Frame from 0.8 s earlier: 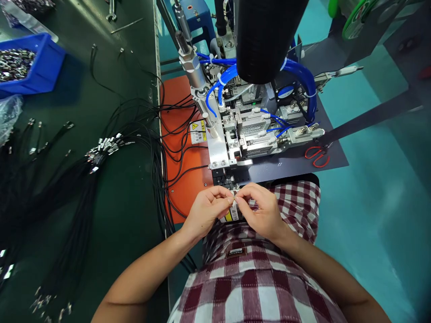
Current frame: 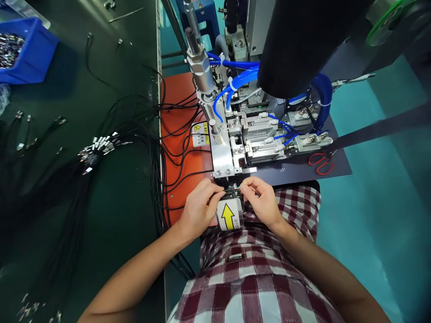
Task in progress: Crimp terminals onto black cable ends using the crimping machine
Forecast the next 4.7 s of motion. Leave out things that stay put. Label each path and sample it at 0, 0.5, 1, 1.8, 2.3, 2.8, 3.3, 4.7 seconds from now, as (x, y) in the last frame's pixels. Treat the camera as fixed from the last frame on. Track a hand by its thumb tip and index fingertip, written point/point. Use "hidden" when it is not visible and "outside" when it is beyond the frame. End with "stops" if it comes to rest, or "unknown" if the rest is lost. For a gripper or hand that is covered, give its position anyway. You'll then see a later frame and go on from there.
left hand: (222, 192)/(225, 194) (219, 192)/(230, 188) stops

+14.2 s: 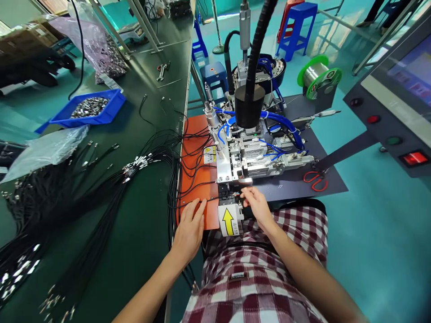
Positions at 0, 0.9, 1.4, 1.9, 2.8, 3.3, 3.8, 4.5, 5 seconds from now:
black cable: hidden hidden (190, 190) (190, 196) (192, 195) (190, 203) (188, 204) (186, 203) (192, 192)
left hand: (202, 217)/(207, 200) (179, 239)/(181, 244) (219, 209)/(227, 208) (222, 219)/(227, 211) (233, 207)/(232, 213) (175, 178)/(172, 173) (179, 161)/(179, 160) (233, 206)/(233, 204) (231, 205)/(233, 202)
right hand: (243, 189)/(242, 193) (266, 197)/(264, 203) (241, 215)/(240, 201) (241, 210)/(242, 211) (242, 200)/(241, 205) (242, 203)/(245, 211) (242, 208)/(244, 215) (238, 206)/(237, 211) (236, 209)/(234, 214)

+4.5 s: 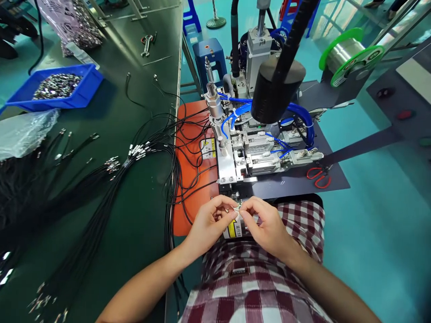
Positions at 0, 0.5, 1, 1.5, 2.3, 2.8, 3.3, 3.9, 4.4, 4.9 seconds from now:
black cable: (185, 208) (191, 196) (190, 195) (191, 201) (190, 202) (191, 202) (190, 203) (180, 208) stops
left hand: (239, 211)/(238, 208) (237, 211)/(238, 206) (237, 214)/(236, 215) (241, 221)/(236, 223) (237, 213)/(235, 215) (236, 210)/(234, 214) (237, 210)/(232, 215) (223, 198)/(227, 197) (221, 199)/(231, 195) (222, 200)/(231, 194)
right hand: (243, 210)/(242, 216) (242, 214)/(240, 219) (243, 211)/(243, 215) (239, 213)/(240, 218) (237, 212)/(239, 213) (238, 212)/(240, 216) (239, 208)/(239, 212) (242, 192)/(243, 198) stops

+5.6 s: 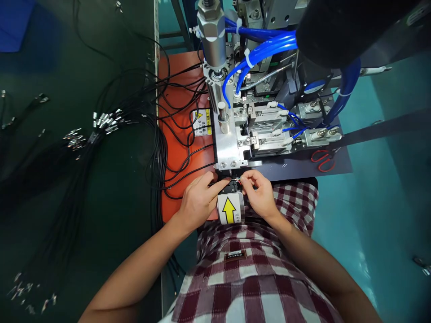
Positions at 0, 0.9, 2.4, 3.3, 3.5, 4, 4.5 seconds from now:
left hand: (221, 187)/(230, 180) (220, 187)/(230, 180) (218, 188)/(228, 180) (220, 189)/(229, 180) (235, 203)/(238, 190) (235, 201)/(238, 198) (231, 194)/(227, 196)
right hand: (241, 177)/(242, 181) (242, 178)/(242, 182) (241, 177)/(242, 183) (247, 181)/(245, 184) (245, 194)/(243, 199) (240, 195)/(241, 203) (240, 194)/(242, 202)

